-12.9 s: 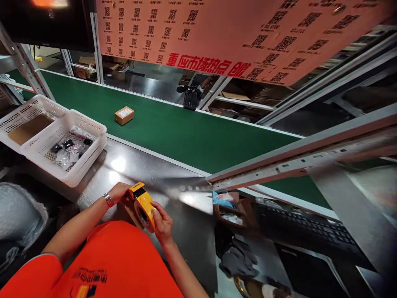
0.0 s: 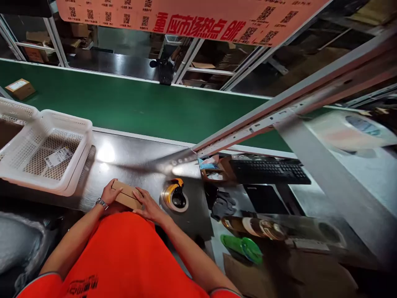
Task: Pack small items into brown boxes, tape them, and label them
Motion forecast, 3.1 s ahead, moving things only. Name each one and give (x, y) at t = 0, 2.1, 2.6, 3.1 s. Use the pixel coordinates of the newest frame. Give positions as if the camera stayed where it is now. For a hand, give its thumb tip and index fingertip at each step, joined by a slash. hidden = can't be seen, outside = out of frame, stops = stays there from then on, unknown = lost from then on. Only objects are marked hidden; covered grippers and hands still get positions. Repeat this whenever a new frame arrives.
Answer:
yellow tape dispenser: (175, 195) (143, 192) (141, 191) (149, 204)
left hand: (122, 188)/(119, 181) (128, 168)/(129, 176) (127, 168)/(124, 175) (126, 176)/(122, 178)
right hand: (134, 213)/(132, 193) (154, 193)/(146, 188) (141, 203)/(141, 190) (149, 213)/(148, 200)

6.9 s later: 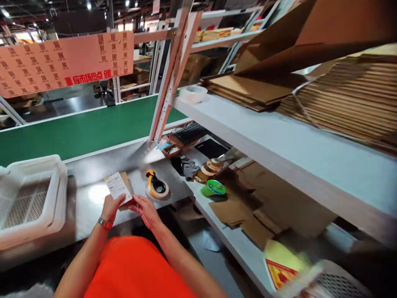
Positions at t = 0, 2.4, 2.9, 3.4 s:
white shipping label: (118, 188) (157, 209) (125, 186) (126, 187)
left hand: (131, 192)/(130, 193) (162, 226)/(164, 226) (116, 214)/(117, 215) (103, 208)/(105, 209)
right hand: (133, 195)/(129, 197) (170, 220)/(164, 220) (126, 189)/(130, 192) (126, 189)/(131, 190)

